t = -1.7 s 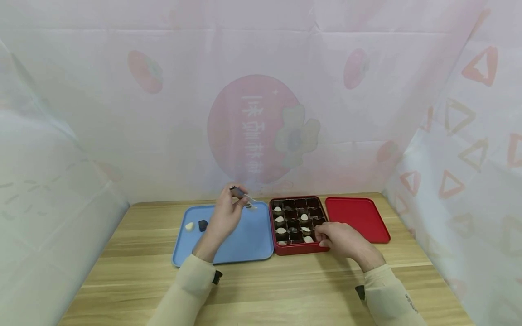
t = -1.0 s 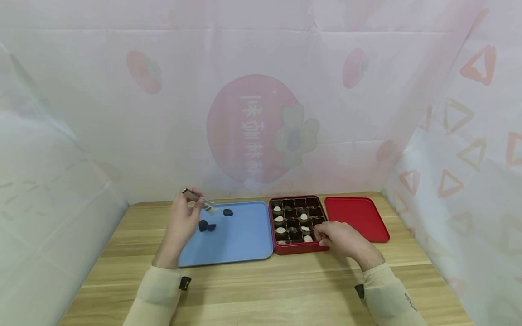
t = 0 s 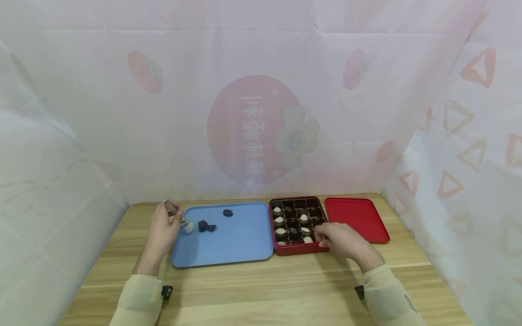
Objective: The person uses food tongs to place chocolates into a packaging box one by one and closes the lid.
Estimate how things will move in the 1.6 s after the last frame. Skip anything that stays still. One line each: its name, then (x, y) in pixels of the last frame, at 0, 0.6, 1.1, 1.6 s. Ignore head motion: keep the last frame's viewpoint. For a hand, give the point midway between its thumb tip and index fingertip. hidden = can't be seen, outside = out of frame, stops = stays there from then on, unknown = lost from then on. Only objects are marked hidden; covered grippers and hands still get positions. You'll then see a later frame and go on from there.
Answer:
small metal food tongs: (178, 214) (181, 209) (196, 195) (229, 191)
white rounded chocolate: (188, 227) (189, 227) (204, 211) (238, 205)
left hand: (173, 209) (179, 205) (194, 194) (223, 191)

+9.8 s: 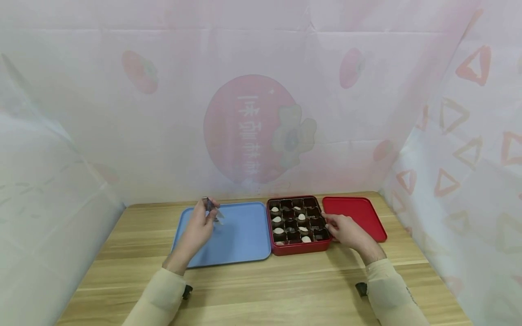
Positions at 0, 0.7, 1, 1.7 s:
small metal food tongs: (213, 211) (203, 216) (207, 214) (246, 207)
small dark chocolate: hidden (209, 226) (214, 224) (253, 218)
left hand: (211, 207) (198, 211) (203, 210) (241, 205)

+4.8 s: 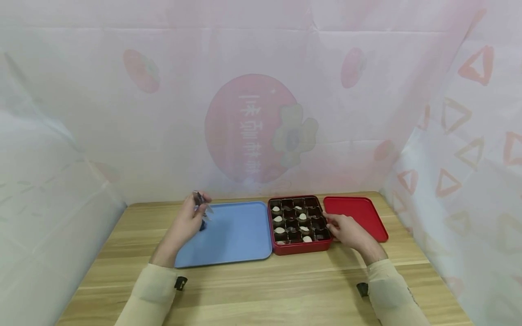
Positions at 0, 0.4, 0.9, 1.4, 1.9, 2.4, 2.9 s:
small metal food tongs: (203, 206) (196, 209) (195, 210) (195, 209) (209, 210) (234, 205) (271, 199)
dark round chocolate: (200, 222) (200, 222) (200, 222) (202, 221) (217, 223) (241, 217) (276, 212)
left hand: (202, 202) (194, 204) (193, 206) (192, 204) (207, 207) (233, 202) (265, 197)

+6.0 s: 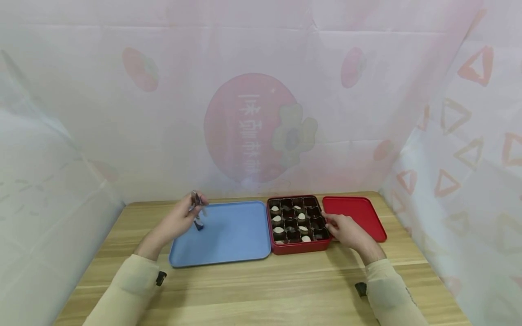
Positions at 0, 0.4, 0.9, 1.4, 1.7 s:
small metal food tongs: hidden (193, 211) (192, 212) (214, 207) (233, 203)
dark rectangular chocolate: (199, 225) (200, 224) (198, 225) (221, 218) (239, 213)

